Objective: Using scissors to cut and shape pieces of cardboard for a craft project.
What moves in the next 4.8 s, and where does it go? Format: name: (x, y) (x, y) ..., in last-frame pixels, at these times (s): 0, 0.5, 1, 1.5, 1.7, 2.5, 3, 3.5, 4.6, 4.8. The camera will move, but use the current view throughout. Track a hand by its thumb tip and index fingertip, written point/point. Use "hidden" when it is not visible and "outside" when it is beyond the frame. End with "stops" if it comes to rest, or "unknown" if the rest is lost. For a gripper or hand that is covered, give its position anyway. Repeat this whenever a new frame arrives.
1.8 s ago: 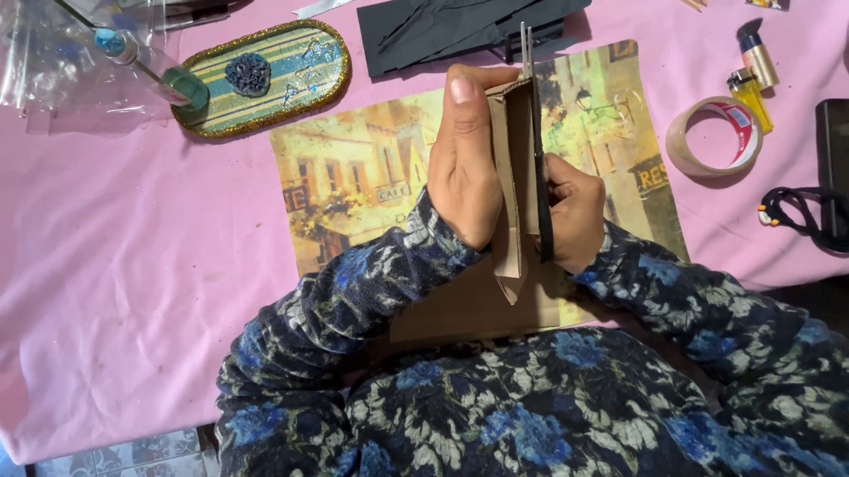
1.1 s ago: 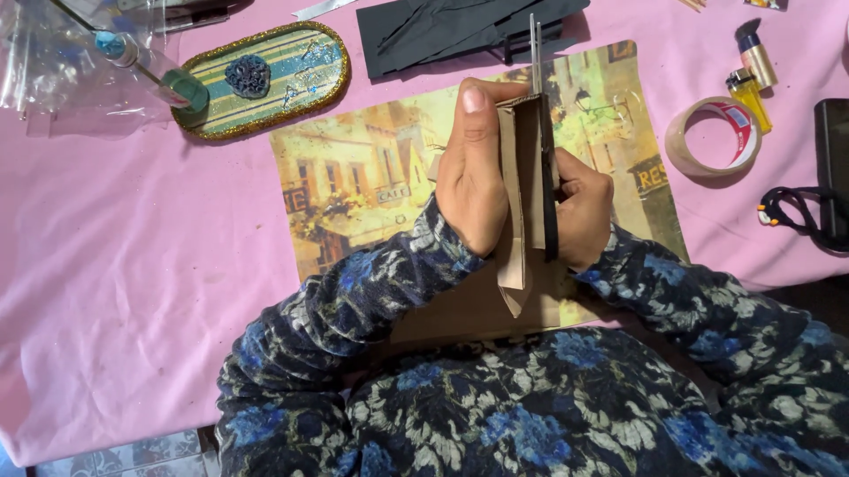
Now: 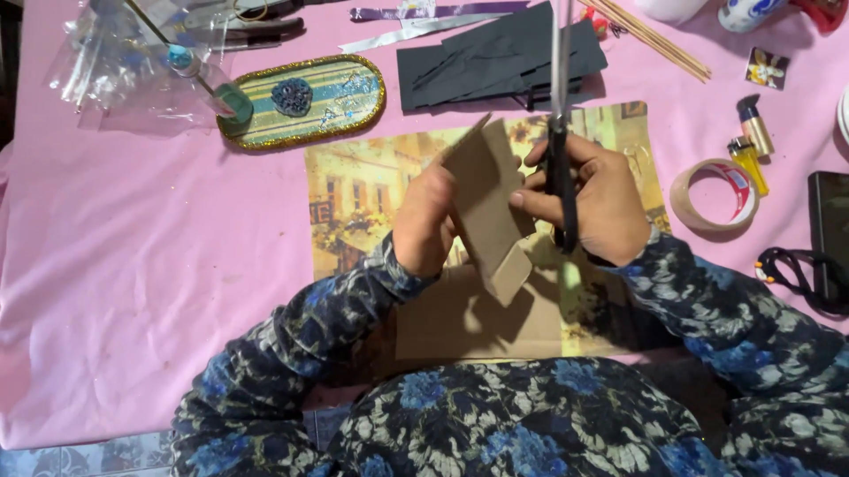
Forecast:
black-handled scissors: (558, 139) (591, 125) (592, 140) (588, 135) (623, 127) (577, 144) (551, 158) (499, 213) stops
cardboard piece with folded flaps: (487, 205) (472, 162) (472, 178) (458, 242) (458, 244) (468, 243) (462, 233) stops
left hand: (444, 165)/(482, 134) (492, 192)/(479, 198) (478, 251)/(491, 177) (500, 263)/(490, 191) (499, 263)/(478, 194) (469, 199)/(484, 170) (484, 212)/(458, 143) (481, 200)/(448, 137) (470, 187)/(452, 141) (471, 190)/(451, 139)
right hand: (508, 198)/(526, 160) (538, 163)/(545, 145) (533, 193)/(546, 155) (528, 197)/(536, 152) (547, 190)/(560, 143) (510, 199)/(523, 162) (510, 202)/(517, 183) (495, 271)/(479, 235) (483, 259)/(485, 243) (478, 253)/(484, 236)

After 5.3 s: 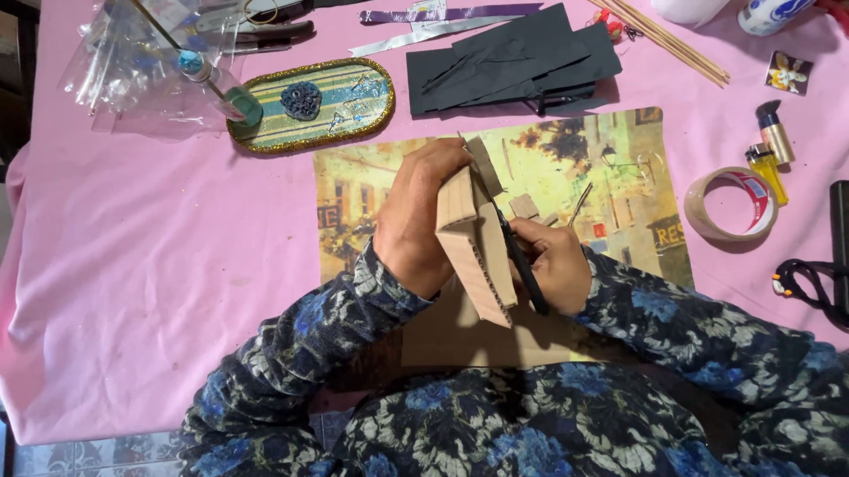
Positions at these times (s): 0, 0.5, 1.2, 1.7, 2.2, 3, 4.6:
black-handled scissors: (505, 225) (512, 225) (514, 223) (516, 222) (513, 221) (522, 224) (628, 190)
cardboard piece with folded flaps: (475, 238) (482, 246) (482, 252) (470, 257) (470, 263) (473, 263) (407, 194)
left hand: (477, 195)/(470, 148) (492, 212)/(477, 162) (498, 215)/(477, 164) (486, 217)/(470, 168) (481, 219)/(471, 169) (487, 221)/(480, 181) (455, 273)/(464, 211)
right hand: (488, 258)/(494, 245) (489, 255)/(491, 239) (490, 253)/(496, 237) (500, 260)/(499, 251) (498, 263)/(487, 241) (503, 248)/(494, 226) (644, 222)/(660, 170)

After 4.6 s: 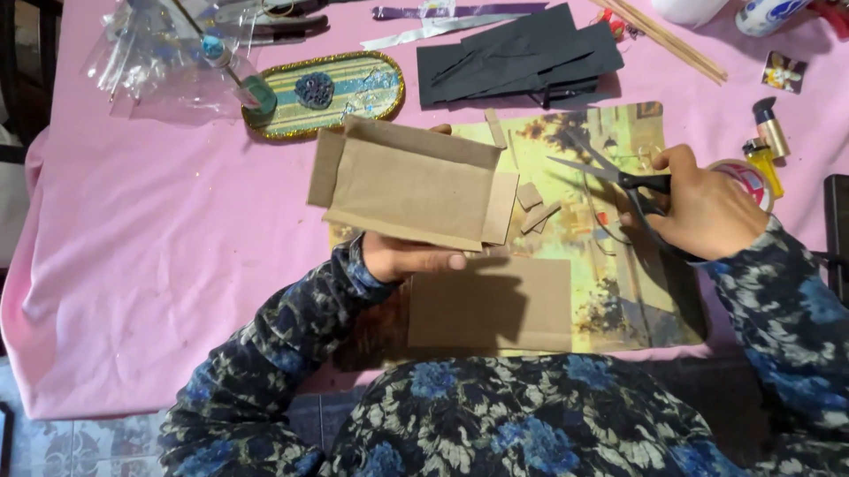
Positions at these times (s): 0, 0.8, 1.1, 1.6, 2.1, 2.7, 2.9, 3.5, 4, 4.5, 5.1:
black-handled scissors: (631, 183) (614, 160) stops
cardboard piece with folded flaps: (413, 186) (374, 167) (378, 172) (383, 181) (384, 182) (387, 185) (388, 185) (388, 185) (379, 178) (399, 191) (404, 191)
bunch of small cardboard scraps: (535, 208) (535, 208) (532, 211) (528, 215) (519, 208) (516, 205) (530, 185) (719, 104) (711, 97) stops
small cardboard offcut with slivers: hidden hidden hidden hidden hidden (507, 230) (507, 230) (507, 230) (509, 225) (571, 201) (731, 86)
left hand: (459, 264)/(468, 203) (390, 176)/(380, 162) (393, 179)/(380, 164) (392, 185)/(378, 172) (393, 188)/(382, 179) (397, 201)/(392, 200) (398, 193)/(390, 190) (393, 204)/(380, 180) (389, 183)/(370, 172) (410, 201)/(398, 193) (411, 211)/(400, 194)
right hand: (649, 218)/(665, 167) (543, 256)/(521, 207) (483, 248)/(453, 217) (491, 158)/(495, 125) (529, 228)/(522, 198) (524, 233)/(519, 218) (550, 204)/(538, 189) (721, 125)/(710, 102) (510, 234)/(506, 195) (578, 210)/(568, 199) (633, 213)/(611, 197)

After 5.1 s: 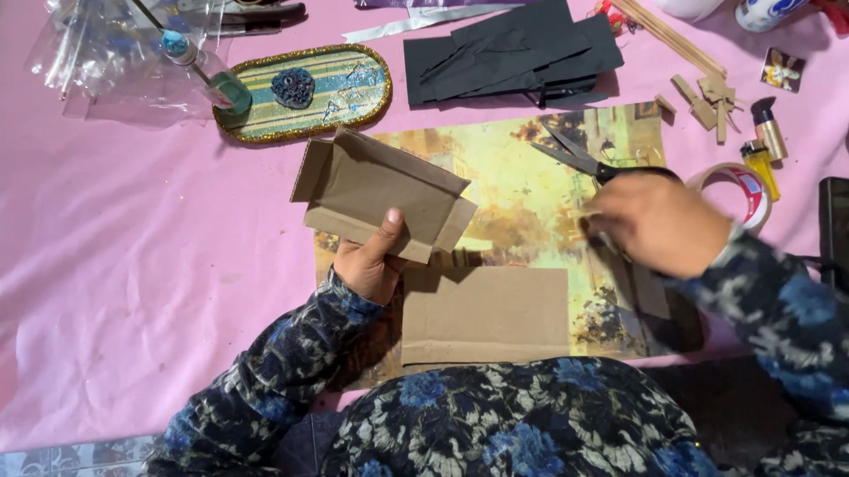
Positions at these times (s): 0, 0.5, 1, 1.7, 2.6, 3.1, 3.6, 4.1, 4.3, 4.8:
cardboard piece with folded flaps: (386, 193) (384, 200) (384, 197) (447, 180) (470, 191) (470, 217) (471, 204) (466, 250) (456, 247) (462, 262)
flat rectangular cardboard sheet: (484, 315) (484, 315) (484, 315) (484, 315) (484, 315) (484, 315) (484, 315) (484, 315) (484, 315) (471, 283)
long thin cardboard strip: hidden (602, 211) (632, 190) (734, 121) stops
left hand: (394, 215)/(381, 196) (394, 211)/(380, 204) (396, 203)/(388, 206) (451, 220)/(440, 216) (421, 205)/(418, 213) (400, 204)/(380, 169) (445, 244)/(414, 162) (399, 271)/(388, 245) (400, 249)/(391, 230) (434, 303)/(413, 236)
right hand: (614, 214)/(593, 198) (595, 236)/(599, 216) (633, 198)/(629, 177) (502, 177)/(502, 175) (530, 152)/(535, 179) (534, 165)/(532, 168) (507, 216)/(521, 159) (496, 271)/(512, 217) (490, 270)/(502, 217) (502, 284)/(487, 216)

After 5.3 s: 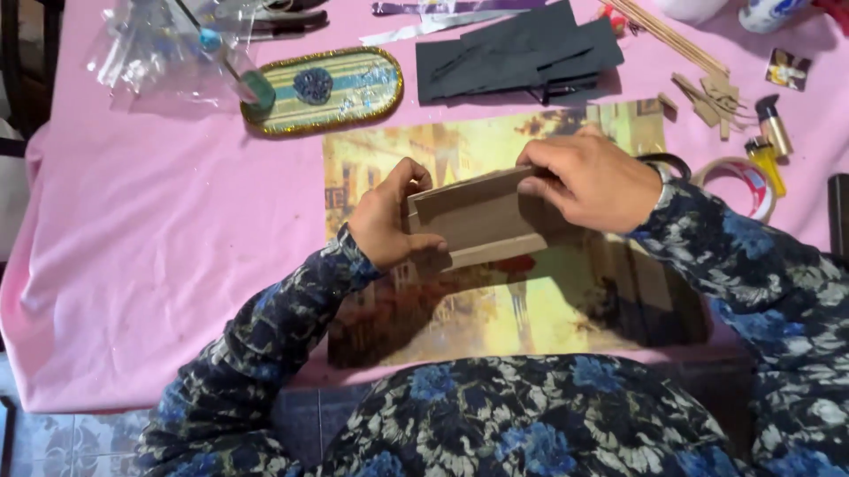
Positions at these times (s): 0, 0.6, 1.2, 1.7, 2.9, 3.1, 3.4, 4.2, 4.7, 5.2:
black-handled scissors: (657, 164) (657, 164) (657, 164) (657, 164) (657, 164) (657, 164) (657, 164) (657, 164) (657, 164) (636, 163)
cardboard piece with folded flaps: (480, 219) (469, 200) (467, 196) (481, 195) (471, 178) (470, 178) (472, 181) (465, 208) (458, 211) (426, 227)
flat rectangular cardboard sheet: (484, 232) (480, 159) (470, 162) (480, 165) (473, 155) (473, 155) (476, 158) (468, 187) (460, 189) (432, 203)
left hand: (446, 249)/(428, 194) (456, 201)/(457, 195) (455, 202)/(445, 212) (429, 190)/(435, 221) (423, 176)/(430, 197) (423, 176)/(432, 198) (429, 182)/(432, 203) (479, 209)/(466, 207) (472, 208)/(457, 209) (418, 232)/(425, 209)
right hand: (520, 194)/(541, 184) (505, 147)/(565, 23) (500, 197)/(501, 186) (512, 190)/(509, 171) (508, 181)/(504, 160) (507, 180)/(503, 162) (507, 179)/(503, 162) (503, 209)/(496, 188) (505, 222)/(497, 193) (659, 201)/(654, 153)

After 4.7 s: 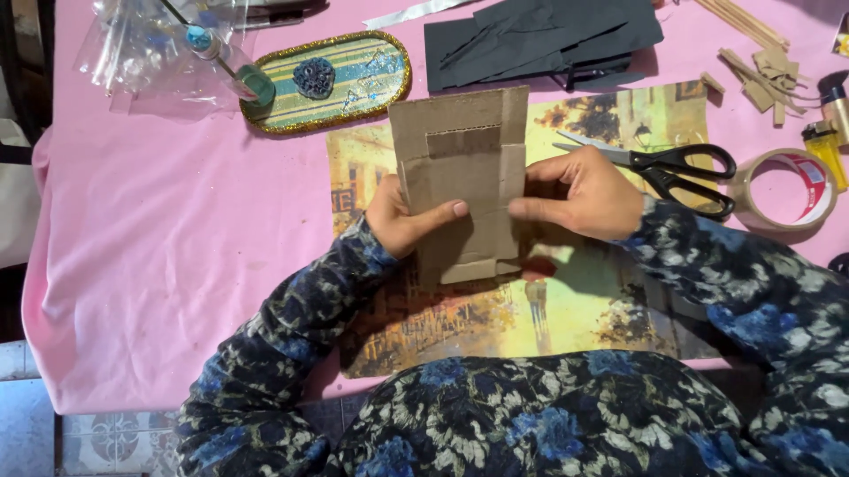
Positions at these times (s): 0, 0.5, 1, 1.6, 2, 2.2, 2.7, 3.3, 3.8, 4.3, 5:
black-handled scissors: (645, 163) (640, 156) (642, 167) (639, 228) (563, 241) (559, 237) (560, 237) (565, 242) (568, 244) (569, 250) (564, 253)
cardboard piece with folded flaps: (464, 203) (433, 218) (419, 222) (419, 219) (431, 233) (431, 233) (432, 234) (446, 249) (455, 261) (466, 274) (479, 287)
flat rectangular cardboard sheet: (462, 175) (443, 189) (434, 189) (437, 183) (446, 202) (447, 202) (447, 205) (462, 218) (470, 230) (483, 247) (495, 262)
left hand: (477, 200)/(463, 201) (426, 223)/(433, 202) (417, 227)/(417, 217) (424, 222)/(424, 212) (452, 234)/(429, 231) (449, 236)/(423, 233) (451, 238)/(423, 234) (459, 254)/(432, 250) (470, 266)/(443, 260) (475, 278)/(453, 271) (493, 292)/(472, 284)
right hand: (509, 213)/(502, 186) (666, 195)/(660, 148) (670, 190)/(667, 150) (634, 278)/(622, 247) (573, 293)/(565, 255) (564, 289)/(561, 253) (560, 286)/(562, 253) (563, 271)/(563, 258) (574, 271)/(567, 256) (570, 278)/(568, 252) (547, 283)/(557, 258)

